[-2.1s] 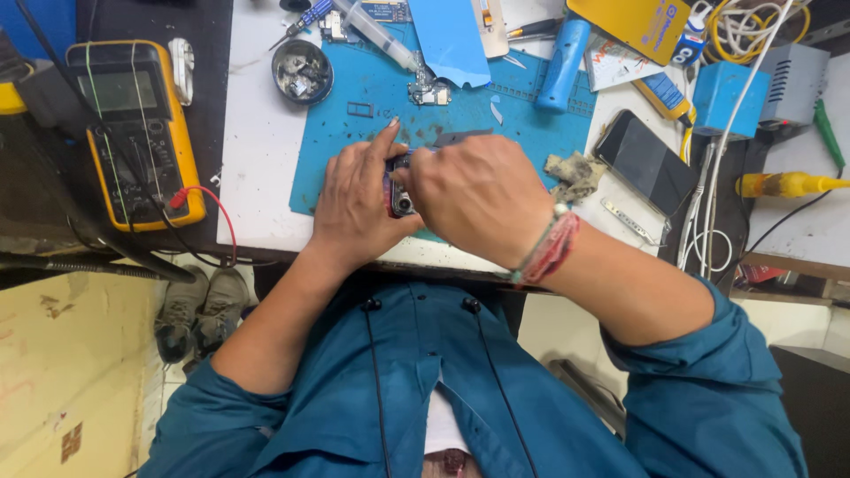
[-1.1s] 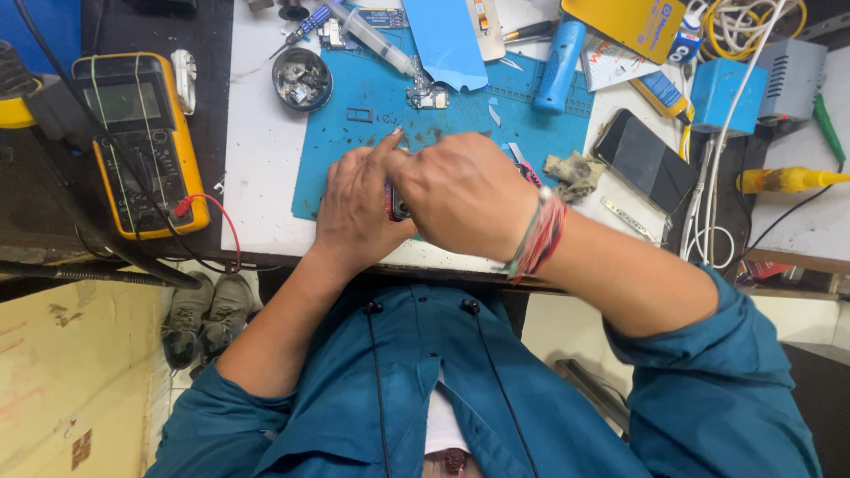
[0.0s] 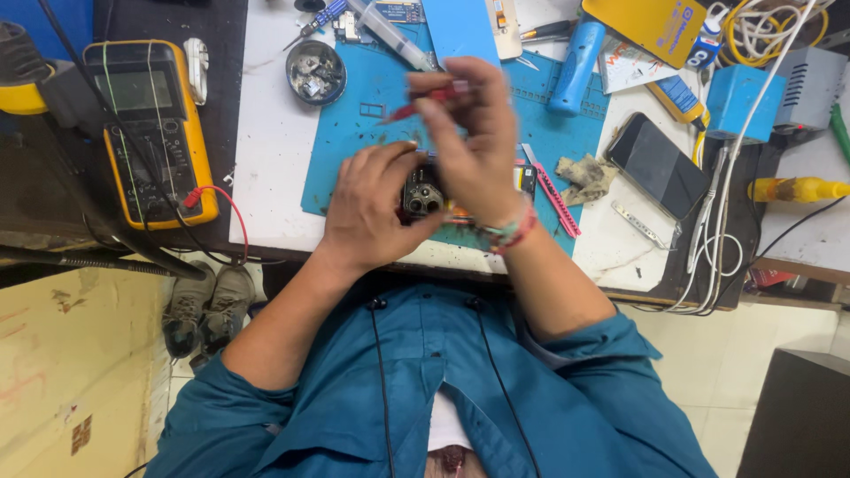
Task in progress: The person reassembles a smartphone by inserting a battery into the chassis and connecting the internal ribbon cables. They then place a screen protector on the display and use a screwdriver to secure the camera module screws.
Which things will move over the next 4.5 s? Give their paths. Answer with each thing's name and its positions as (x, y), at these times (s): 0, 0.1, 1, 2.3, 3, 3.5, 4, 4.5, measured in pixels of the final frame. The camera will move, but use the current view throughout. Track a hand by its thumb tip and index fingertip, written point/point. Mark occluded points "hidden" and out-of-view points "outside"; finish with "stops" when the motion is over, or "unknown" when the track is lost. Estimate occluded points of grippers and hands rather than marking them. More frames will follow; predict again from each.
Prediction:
red precision screwdriver: (428, 101) (467, 114) (463, 169) (436, 157) hidden hidden hidden (493, 103)
left hand: (442, 213)/(417, 165) (432, 199)/(411, 165) (415, 189)/(412, 179) (445, 230)/(396, 120) (447, 232)/(396, 121) (447, 229)/(399, 123) (446, 228)/(403, 124) (377, 183)/(346, 131)
right hand: (425, 107)/(445, 68) (473, 110)/(498, 73) (461, 174)/(487, 141) (435, 163)/(432, 128) (419, 163)/(450, 152) (421, 156)/(435, 146) (435, 163)/(435, 147) (462, 114)/(475, 103)

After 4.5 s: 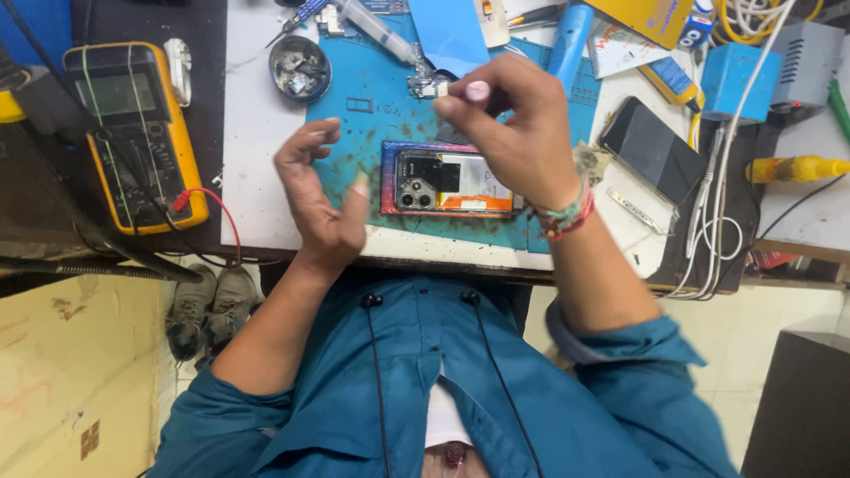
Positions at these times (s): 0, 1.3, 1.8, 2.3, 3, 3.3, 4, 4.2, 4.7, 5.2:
red precision screwdriver: (471, 93) (446, 149) (435, 160) (429, 166) (438, 146) (444, 152) hidden hidden hidden (373, 103)
left hand: (362, 181)/(325, 131) (393, 181)/(388, 171) (394, 184)/(391, 170) (399, 186)/(393, 173) (440, 227)/(390, 128) (440, 226)/(390, 126) (434, 220)/(391, 124) (435, 218)/(392, 127) (436, 217)/(391, 129) (424, 230)/(397, 238)
right hand: (441, 106)/(453, 94) (454, 150)/(473, 108) (432, 164)/(447, 123) (432, 171)/(435, 130) (447, 148)/(442, 110) (430, 148)/(432, 127) (419, 143)/(445, 137) (423, 141)/(450, 136) (411, 135)/(443, 133) (362, 110)/(363, 75)

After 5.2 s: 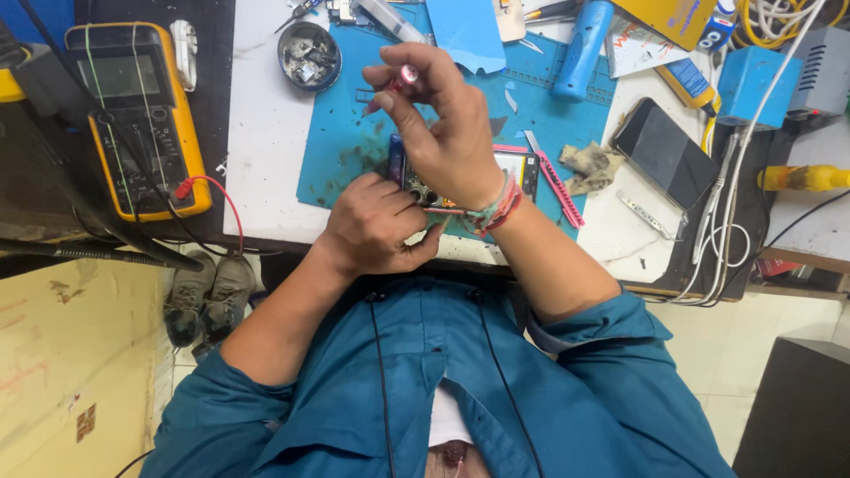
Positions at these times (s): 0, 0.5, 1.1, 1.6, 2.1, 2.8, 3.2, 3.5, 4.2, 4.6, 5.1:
red precision screwdriver: (396, 88) (403, 97) (460, 112) (456, 121) (446, 149) (428, 181) (423, 186) (419, 183) hidden hidden hidden
left hand: (438, 222)/(409, 229) (420, 211)/(398, 215) (398, 155)/(391, 144) (405, 162)/(397, 148) (405, 166)/(400, 156) (439, 216)/(402, 110) (433, 208)/(403, 108) (422, 201)/(406, 106) (426, 195)/(410, 111) (421, 184)/(410, 114) (431, 195)/(410, 116)
right hand: (383, 94)/(388, 56) (405, 98)/(417, 62) (472, 102)/(492, 67) (468, 116)/(489, 75) (441, 152)/(456, 111) (431, 186)/(427, 142) (422, 196)/(413, 155) (414, 196)/(429, 183) (413, 201)/(432, 195) (422, 202)/(430, 194) (411, 198)/(434, 198)

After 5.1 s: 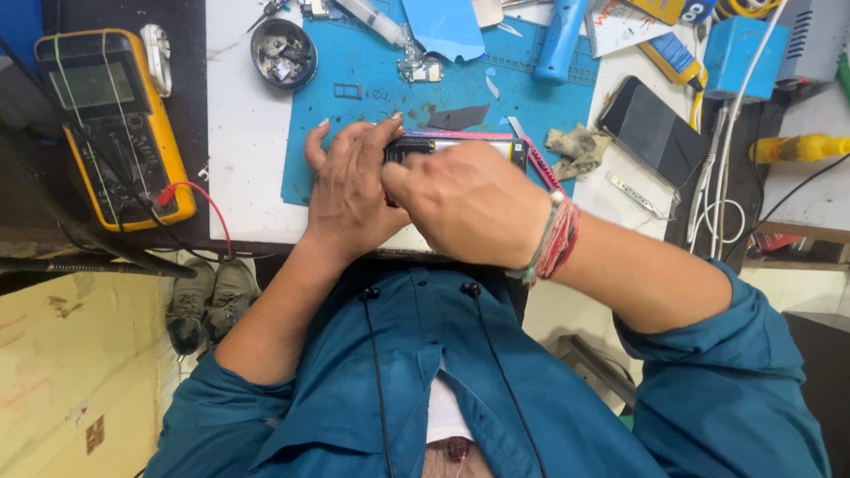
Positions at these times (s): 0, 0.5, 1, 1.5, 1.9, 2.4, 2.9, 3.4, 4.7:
red precision screwdriver: hidden (456, 125) (341, 118) (436, 143) (467, 160) (499, 180) (534, 186) (538, 186) (534, 179)
opened smartphone with exposed battery: (454, 171) (434, 180) stops
left hand: (422, 194)/(395, 116) (383, 212)/(317, 121) (312, 179)/(281, 140) (379, 176)/(360, 153) (408, 176)/(403, 168) (453, 186)/(449, 182) (475, 222)/(467, 187) (473, 221)/(461, 194) (481, 222)/(469, 189)
right hand: (397, 198)/(421, 197) (436, 135)/(447, 104) (343, 126)/(345, 93) (448, 150)/(466, 115) (475, 167)/(499, 131) (496, 185)/(518, 152) (538, 189)/(556, 155) (540, 189)/(556, 160) (537, 185)/(561, 154)

